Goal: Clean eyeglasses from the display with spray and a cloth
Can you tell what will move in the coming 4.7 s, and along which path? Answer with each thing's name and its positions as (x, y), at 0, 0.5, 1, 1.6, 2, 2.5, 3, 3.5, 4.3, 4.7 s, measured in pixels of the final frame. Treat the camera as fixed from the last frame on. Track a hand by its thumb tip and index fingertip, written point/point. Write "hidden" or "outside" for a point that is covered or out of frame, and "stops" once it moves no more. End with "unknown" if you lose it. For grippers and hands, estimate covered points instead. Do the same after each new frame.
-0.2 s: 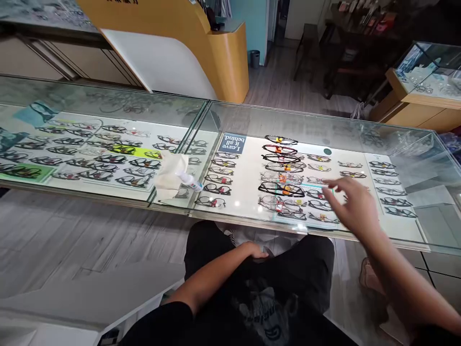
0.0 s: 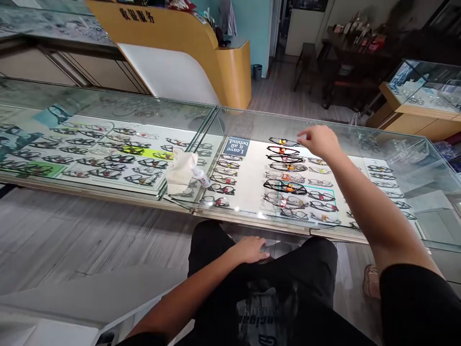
dark-framed eyeglasses with yellow tag: (284, 142) (281, 136) (283, 153) (289, 158) (290, 138) (287, 140) (291, 140) (301, 138) (295, 131) (305, 129)
left hand: (269, 256)/(266, 247) (232, 217)/(229, 210) (237, 192)/(236, 187) (268, 161)/(265, 161) (286, 144)/(283, 148) (286, 150)/(282, 151) (278, 148)/(275, 146) (264, 130)/(269, 130) (284, 143)/(275, 145) (284, 142)/(274, 144)
right hand: (300, 141)/(299, 139) (288, 137)/(289, 135) (296, 154)/(291, 152) (302, 161)/(297, 159) (299, 139)/(295, 139) (292, 142)/(289, 145) (296, 143)/(294, 146) (307, 140)/(306, 145) (297, 140)/(296, 143) (306, 134)/(303, 139)

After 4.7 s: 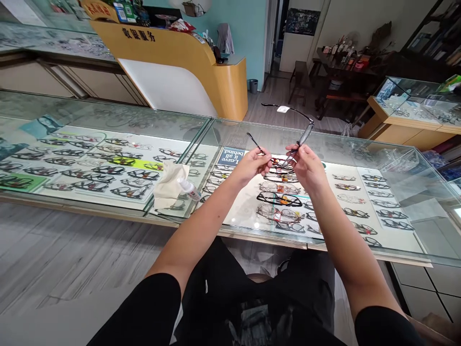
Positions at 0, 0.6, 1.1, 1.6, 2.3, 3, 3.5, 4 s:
dark-framed eyeglasses with yellow tag: (297, 142) (314, 139) (320, 140) (302, 148) (278, 160) (291, 150) stops
small white spray bottle: (189, 189) (187, 190) (214, 168) (253, 153) (263, 156) (271, 166) (222, 138) (215, 152)
left hand: (277, 155)/(268, 156) (195, 191)/(173, 183) (226, 171)/(221, 166) (238, 122)/(255, 158) (270, 150)/(264, 163) (282, 164)/(275, 171) (229, 145)/(227, 140) (227, 157)/(220, 153)
right hand: (299, 147)/(296, 152) (318, 143)/(311, 145) (320, 144)/(318, 146) (299, 150)/(302, 156) (277, 165)/(279, 169) (291, 153)/(293, 157) stops

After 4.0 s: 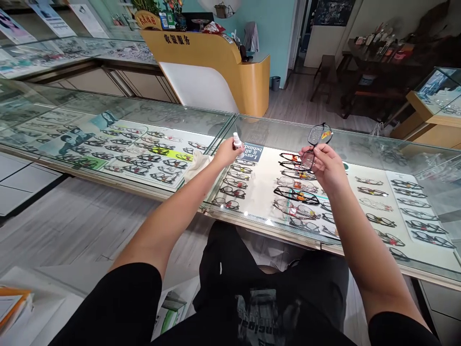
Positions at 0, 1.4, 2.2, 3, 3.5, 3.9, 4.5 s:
dark-framed eyeglasses with yellow tag: (314, 147) (312, 148) (310, 150) (308, 151) (307, 151) (312, 150) (305, 153)
cream cleaning cloth: (197, 166) (191, 181) (191, 197) (189, 207) (151, 219) (230, 162) (291, 145)
left hand: (247, 150)/(242, 146) (194, 196)/(188, 193) (187, 202)/(189, 206) (191, 213)/(190, 212) (163, 199)/(162, 186) (239, 149)/(229, 138) (295, 139)/(286, 134)
right hand: (314, 147)/(316, 152) (311, 152)/(314, 155) (309, 153)/(312, 155) (306, 155)/(309, 158) (307, 155)/(310, 157) (311, 153)/(314, 155) (306, 154)/(308, 159)

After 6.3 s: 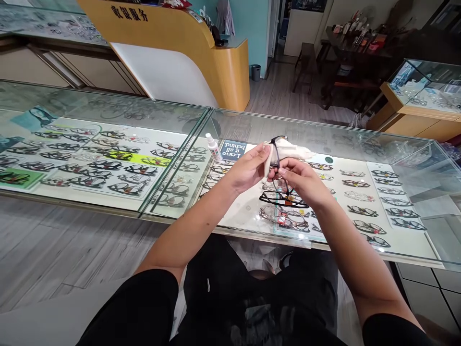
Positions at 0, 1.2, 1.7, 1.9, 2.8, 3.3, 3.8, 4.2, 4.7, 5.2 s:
dark-framed eyeglasses with yellow tag: (278, 167) (280, 168) (275, 170) (278, 166) (280, 165) (286, 162) (281, 166) (284, 164) (285, 161) (287, 159)
left hand: (274, 144)/(274, 154) (283, 162)/(276, 161) (274, 145)/(274, 157) (275, 148)/(274, 155) (284, 163)/(278, 151) (284, 147)/(283, 149) (280, 144)/(280, 150) (286, 157)/(282, 149) (286, 156)/(282, 148) (277, 137)/(278, 144)
right hand: (278, 168)/(279, 173) (281, 169)/(276, 170) (272, 174)/(269, 177) (279, 168)/(275, 170) (281, 168)/(276, 166) (288, 162)/(284, 164) (280, 169)/(277, 169) (283, 167)/(279, 168) (286, 164)/(279, 163) (290, 161)/(287, 164)

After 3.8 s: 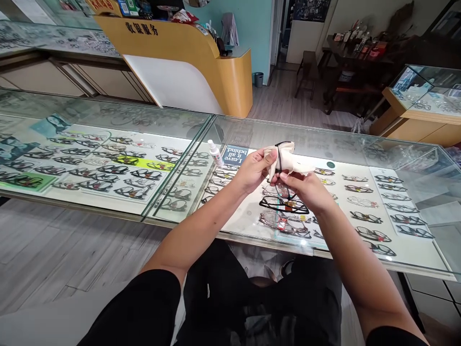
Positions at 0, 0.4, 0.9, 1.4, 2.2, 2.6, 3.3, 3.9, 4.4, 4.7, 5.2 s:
dark-framed eyeglasses with yellow tag: (280, 172) (283, 170) (285, 167) (286, 165) (294, 180) (284, 165) (293, 161) (290, 162) (261, 132) (254, 128) (253, 127)
cream cleaning cloth: (284, 161) (284, 158) (287, 154) (288, 154) (288, 137) (299, 174) (301, 185) (296, 186) (275, 156) (270, 150) (268, 150)
left hand: (279, 151)/(279, 156) (285, 164)/(281, 155) (285, 163)/(282, 154) (276, 144)/(278, 150) (282, 165)/(289, 155) (293, 172)/(287, 175) (296, 173)/(284, 180) (296, 190)/(295, 171) (271, 147)/(265, 154) (267, 138)/(263, 146) (266, 137)/(263, 145)
right hand: (280, 175)/(277, 175) (282, 173)/(278, 173) (285, 170)/(279, 169) (289, 167)/(286, 170) (297, 164)/(288, 171) (306, 159)/(304, 162) (297, 164)/(288, 163) (294, 163)/(288, 163) (285, 198)/(286, 199) (284, 228)/(286, 221) (287, 221)/(283, 210)

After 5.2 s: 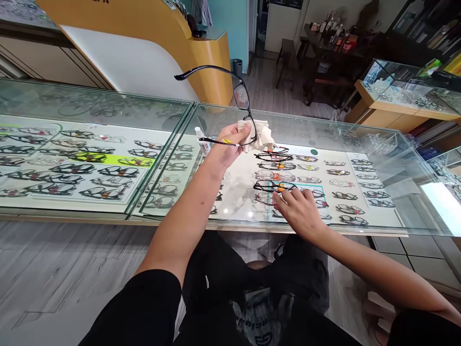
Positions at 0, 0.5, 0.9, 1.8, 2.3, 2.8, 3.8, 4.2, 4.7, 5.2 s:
dark-framed eyeglasses with yellow tag: (243, 111) (243, 112) (261, 125) (273, 145) (275, 143) (276, 142) (277, 150) (283, 168) (290, 160) (349, 130)
cream cleaning cloth: (259, 136) (258, 135) (269, 150) (280, 165) (280, 163) (281, 162) (283, 158) (274, 162) (274, 154) (257, 136)
thick black eyeglasses with orange tag: (276, 186) (274, 175) stops
thin clear-framed eyeglasses with red tag: (274, 200) (274, 189) stops
left hand: (257, 121)/(253, 131) (255, 121)/(252, 131) (270, 140)/(266, 145) (287, 163)/(281, 155) (284, 159)/(280, 155) (283, 157)/(281, 149) (279, 148)/(276, 152) (277, 161)/(281, 165) (274, 148)/(277, 148) (253, 119)/(254, 134)
right hand: (279, 203)/(275, 194) (277, 191)/(273, 181) (287, 142)/(282, 140) (278, 144)/(272, 149) (280, 142)/(275, 145) (280, 142)/(273, 144) (284, 140)/(282, 147) (281, 158)/(287, 170) (290, 154)/(293, 165) (350, 125)/(337, 145)

